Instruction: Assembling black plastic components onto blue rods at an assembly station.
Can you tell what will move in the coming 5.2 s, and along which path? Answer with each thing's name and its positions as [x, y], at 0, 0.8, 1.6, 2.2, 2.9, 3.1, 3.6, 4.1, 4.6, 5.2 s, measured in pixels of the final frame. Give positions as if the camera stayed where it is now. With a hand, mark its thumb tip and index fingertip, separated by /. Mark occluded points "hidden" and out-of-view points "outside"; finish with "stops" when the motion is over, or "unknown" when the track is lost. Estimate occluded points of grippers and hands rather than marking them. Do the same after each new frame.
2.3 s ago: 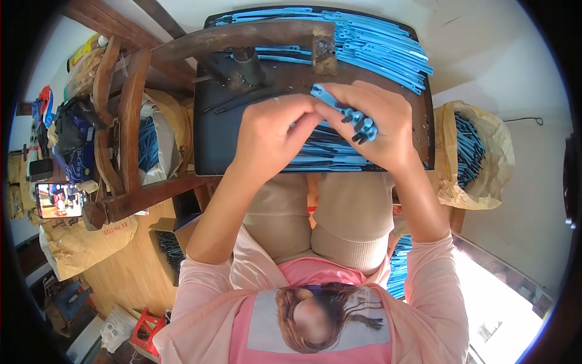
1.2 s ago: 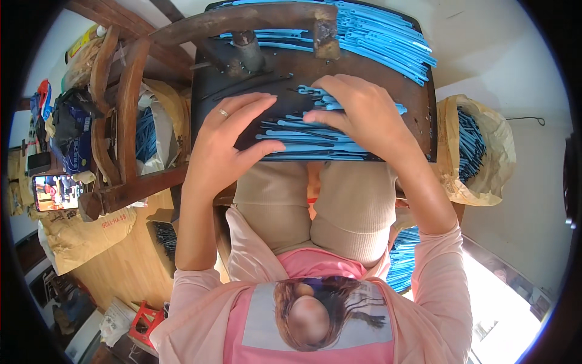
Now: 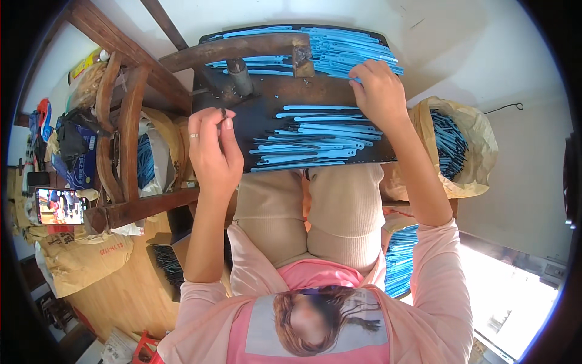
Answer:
blue plastic rod: [356, 79] [354, 92] [335, 85] [327, 80] [337, 88] [340, 90] [346, 96] [388, 117] [393, 135] [398, 155]
thin black plastic strip: [223, 115] [223, 106] [282, 72] [289, 68] [310, 87] [317, 93] [332, 109] hidden hidden hidden
left hand: [226, 120]/[229, 112] [228, 114]/[223, 108] [286, 79]/[284, 75] [290, 78]/[291, 70] [305, 80]/[302, 75] [306, 81]/[302, 75] [330, 134]/[322, 128] [263, 160]/[260, 153] outside outside
right hand: [356, 81]/[357, 77] [373, 102]/[374, 98] [342, 92]/[343, 92] [334, 86]/[334, 78] [346, 81]/[344, 77] [344, 84]/[344, 80] [343, 101]/[339, 86] [374, 111]/[372, 116] [401, 143]/[407, 130] [382, 144]/[379, 147]

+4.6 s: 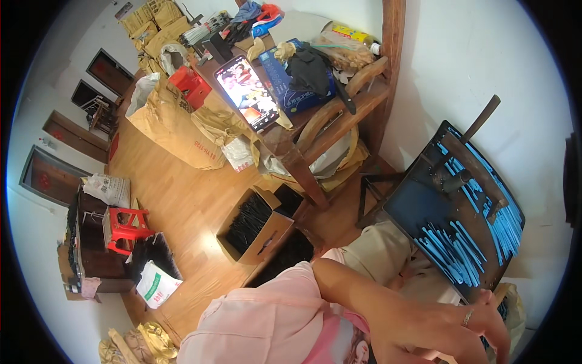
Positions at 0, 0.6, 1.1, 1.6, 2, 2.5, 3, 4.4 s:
blue plastic rod: [486, 288] [477, 303] [474, 304] [498, 255] [498, 249] [492, 244] [486, 248] [484, 244]
thin black plastic strip: hidden hidden hidden [442, 192] [441, 194] [470, 192] [477, 204] [478, 206]
right hand: [481, 297]/[490, 292] [476, 289]/[472, 289] [474, 287]/[472, 289] [490, 238]/[497, 230] [488, 232]/[492, 226] [487, 236]/[493, 228] [479, 241]/[490, 218] [479, 236]/[487, 217]

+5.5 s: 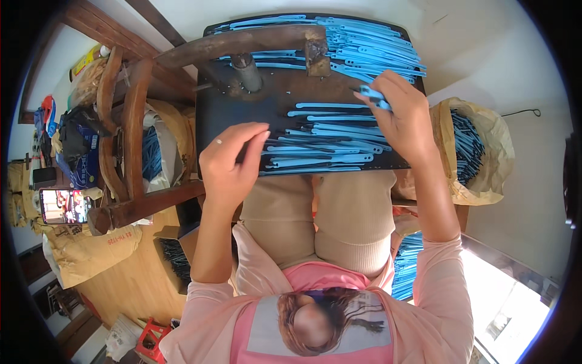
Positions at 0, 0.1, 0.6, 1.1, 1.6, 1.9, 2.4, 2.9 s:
blue plastic rod: [381, 104] [368, 93] [334, 104] hidden hidden hidden hidden hidden
blue plastic rod: [372, 93] [359, 85] [340, 85] hidden hidden hidden hidden hidden
thin black plastic strip: [356, 90] [337, 79] hidden hidden hidden hidden hidden hidden
pile of blue rods with black tips: [323, 147] [323, 147] [323, 147] [323, 147] [317, 141] [316, 141] [311, 142] [315, 145]
right hand: [361, 95]/[371, 91] [352, 92]/[363, 85] [320, 103]/[333, 82] [328, 123]/[332, 99] [335, 164]/[320, 95] [334, 155]/[307, 95] [329, 157]/[304, 91] [316, 160]/[281, 102]

